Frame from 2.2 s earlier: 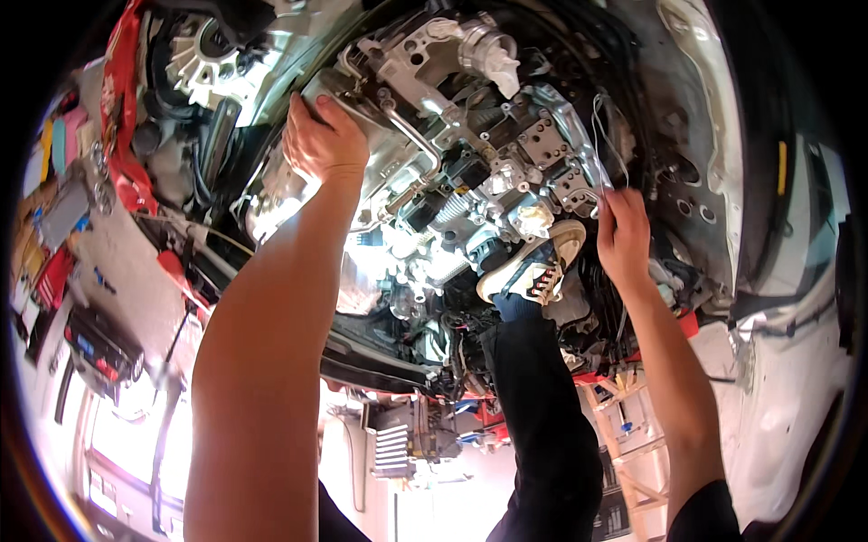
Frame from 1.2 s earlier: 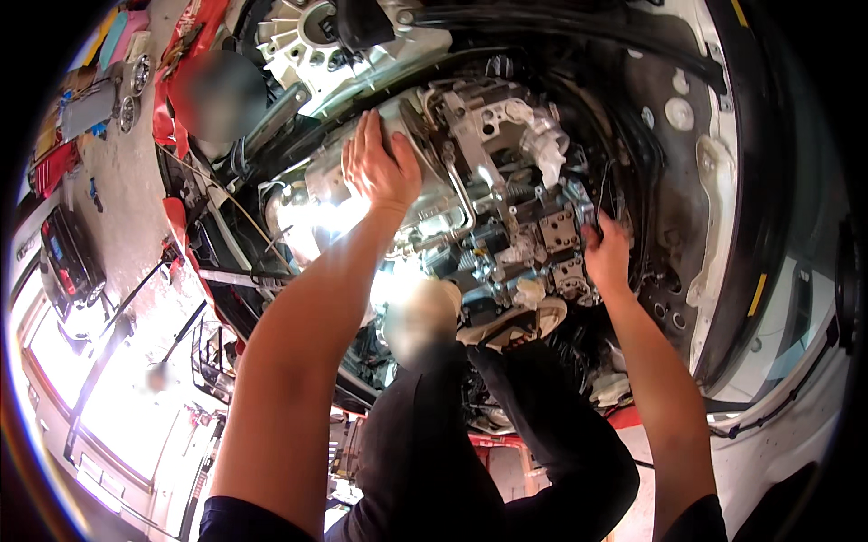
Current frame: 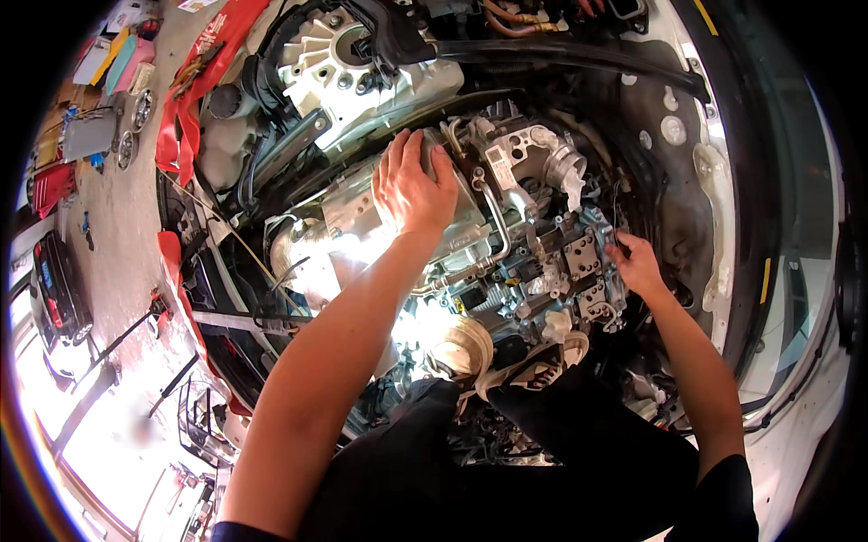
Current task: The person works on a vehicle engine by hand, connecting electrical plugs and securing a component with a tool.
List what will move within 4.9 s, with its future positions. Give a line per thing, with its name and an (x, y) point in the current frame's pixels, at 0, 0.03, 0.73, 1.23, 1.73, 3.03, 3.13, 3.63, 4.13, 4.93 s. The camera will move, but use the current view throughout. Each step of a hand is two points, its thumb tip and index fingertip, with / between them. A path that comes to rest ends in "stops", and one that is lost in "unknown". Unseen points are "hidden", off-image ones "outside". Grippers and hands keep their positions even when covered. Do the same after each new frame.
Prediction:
thin grey sensor cable with black plug: (617, 221) (615, 221) (528, 278) (517, 286) (531, 292) (535, 311) (527, 310) (529, 275) (529, 273) (536, 267)
left hand: (437, 151)/(415, 134) (436, 152)/(415, 135) (521, 298)/(542, 317) (509, 292)/(522, 308) (515, 279)/(531, 289) (507, 301)/(518, 312) (501, 303)/(512, 313) (505, 300)/(522, 314) (514, 300)/(526, 317) (523, 300)/(535, 314)
right hand: (608, 249)/(608, 237) (608, 250)/(609, 238) (560, 339)/(570, 329) (547, 342)/(563, 329) (553, 313)/(570, 304) (538, 316)/(560, 288) (533, 315)/(554, 289) (555, 282)/(552, 271) (558, 291)/(558, 274) (571, 282)/(568, 281)

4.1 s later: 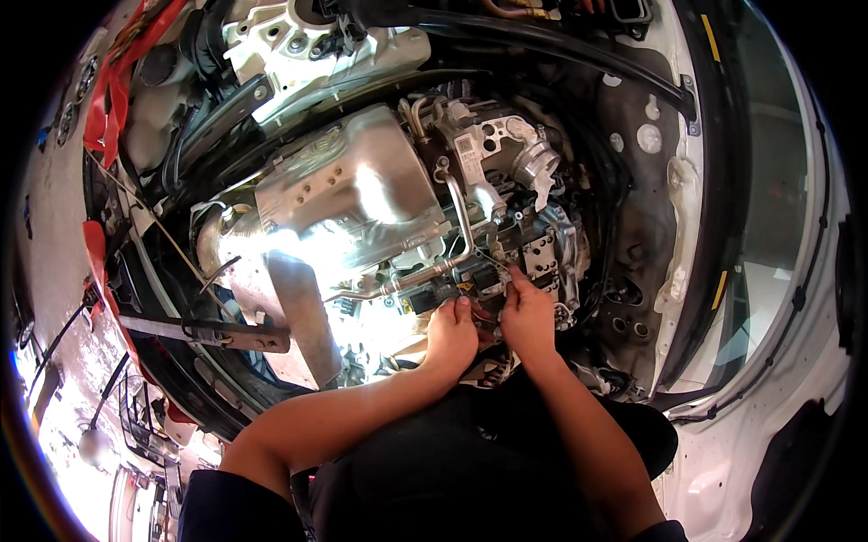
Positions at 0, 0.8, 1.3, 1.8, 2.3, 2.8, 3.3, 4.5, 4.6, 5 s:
thin grey sensor cable with black plug: (481, 268) (489, 262) (486, 264) (486, 269) (479, 274) (474, 286) (476, 291) (480, 286) (480, 276) (476, 296)
left hand: (465, 297)/(478, 315) (475, 297)/(487, 312) (464, 293)/(479, 311) (462, 293)/(474, 308) (449, 291)/(464, 304) (447, 295)/(464, 308) (456, 299)/(474, 311) (482, 293)/(483, 269) (472, 289)/(475, 263) (477, 323)/(479, 302)
right hand: (512, 288)/(512, 270) (527, 280)/(522, 277) (506, 269)/(509, 295) (511, 264)/(518, 289) (498, 256)/(505, 282) (504, 262)/(496, 297) (501, 294)/(499, 291) (479, 318)/(490, 271) (480, 314)/(493, 270) (482, 297)/(475, 281)

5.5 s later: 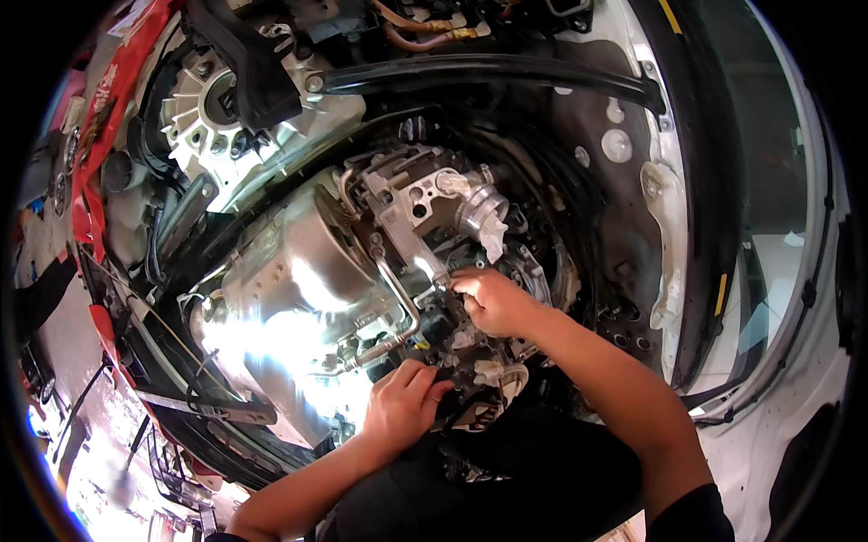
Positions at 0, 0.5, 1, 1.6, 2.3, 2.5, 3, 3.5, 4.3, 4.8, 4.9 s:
thin grey sensor cable with black plug: (442, 339) (436, 339) (433, 356) (437, 354) (446, 353) (445, 355) (441, 343) (438, 341) (443, 328) (421, 351) (420, 351)
left hand: (444, 384)/(434, 373) (440, 387)/(433, 377) (436, 395)/(426, 394) (425, 372)/(430, 369) (454, 385)/(449, 389) (454, 387)/(447, 389) (450, 379)/(453, 378) (451, 387)/(445, 392) (417, 366)/(447, 372) (417, 356)/(454, 361) (421, 354)/(461, 358)
right hand: (468, 297)/(453, 290) (454, 332)/(435, 319) (454, 328)/(445, 318) (446, 332)/(435, 322) (463, 334)/(453, 324) (457, 345)/(444, 323) (457, 342)/(445, 307) (465, 326)/(439, 292) (481, 297)/(460, 276) (461, 335)/(452, 308) (460, 341)/(439, 325)

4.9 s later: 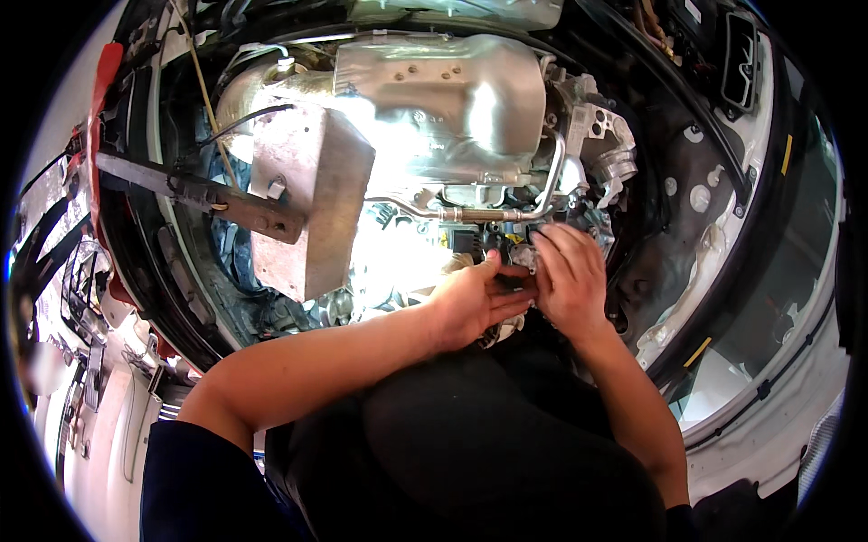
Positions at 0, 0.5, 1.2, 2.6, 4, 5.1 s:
thin grey sensor cable with black plug: (496, 247) (492, 244) (489, 252) (503, 246) (515, 256) (479, 264)
left hand: (494, 250)/(525, 275) (490, 250)/(511, 265) (483, 246)/(496, 257) (502, 255)/(510, 270) (506, 263)/(512, 271) (483, 264)/(492, 270)
right hand: (544, 257)/(543, 231) (547, 257)/(534, 232) (535, 273)/(540, 248) (518, 253)/(521, 216) (526, 247)/(528, 222) (497, 252)/(511, 212)

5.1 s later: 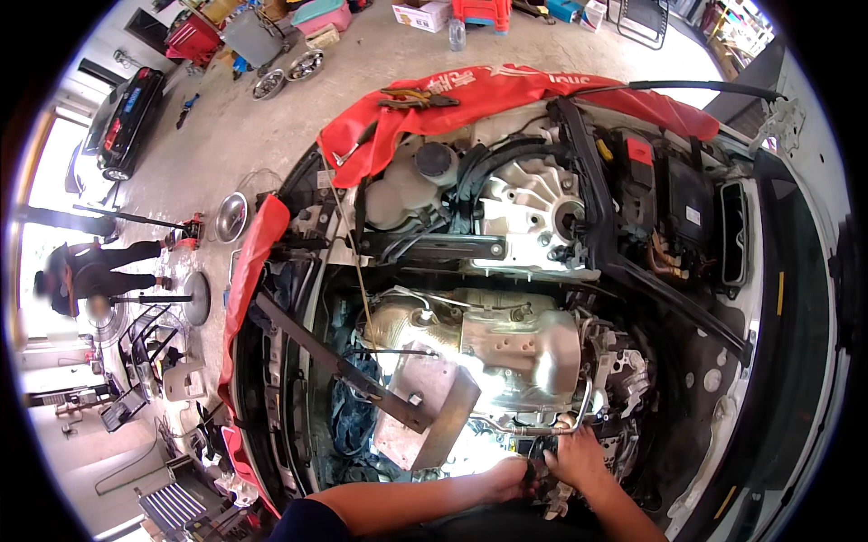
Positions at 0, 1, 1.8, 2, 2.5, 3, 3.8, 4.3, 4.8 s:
thin grey sensor cable with black plug: (533, 463) (550, 472) (559, 465) (560, 467) (560, 467) (538, 468) (530, 474) (557, 460) (562, 462)
left hand: (536, 463)/(542, 467) (544, 483)/(541, 487) (550, 482)/(543, 488) (553, 483)/(542, 488) (550, 480)/(546, 482) (533, 484)/(534, 484) (535, 486)/(534, 483) (546, 474)/(543, 474) (550, 478)/(545, 472)
right hand: (547, 455)/(559, 427) (554, 457)/(555, 419) (555, 453)/(556, 414) (559, 454)/(560, 415) (555, 450)/(556, 415) (548, 455)/(549, 447) (544, 461)/(545, 455) (566, 451)/(568, 437) (571, 453)/(573, 436)

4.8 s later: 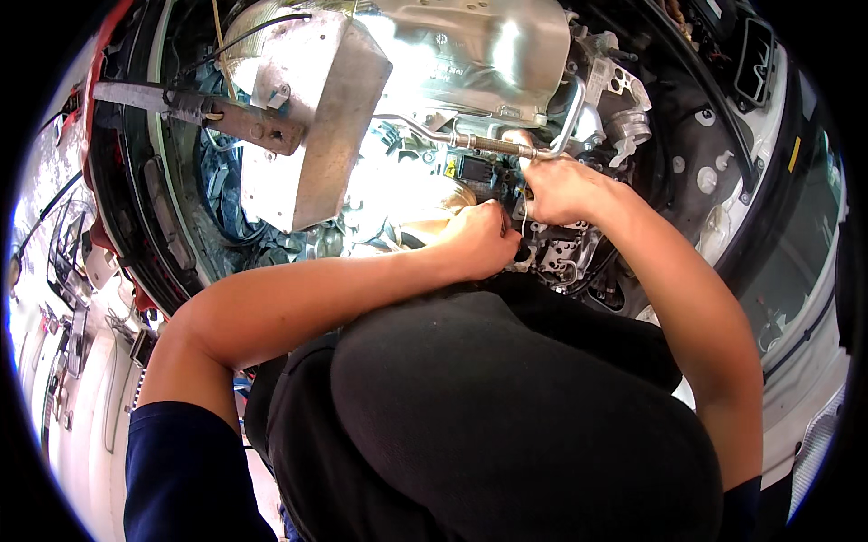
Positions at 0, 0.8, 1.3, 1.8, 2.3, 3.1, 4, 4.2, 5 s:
thin grey sensor cable with black plug: (522, 214) (521, 214) (501, 202) (488, 209) (532, 229) (522, 210) stops
left hand: (507, 236)/(497, 228) (507, 229)/(503, 226) (515, 224)/(536, 231) (502, 242)/(532, 242) (539, 263)/(538, 263) (509, 228)/(501, 225) (507, 221)/(502, 218) (508, 221)/(504, 218) (508, 219)/(496, 206)
right hand: (537, 202)/(537, 179) (525, 208)/(536, 165) (527, 201)/(534, 174) (526, 209)/(535, 176) (538, 210)/(528, 169) (537, 206)/(522, 177) (534, 205)/(503, 159) (528, 208)/(511, 167) (540, 203)/(539, 189)

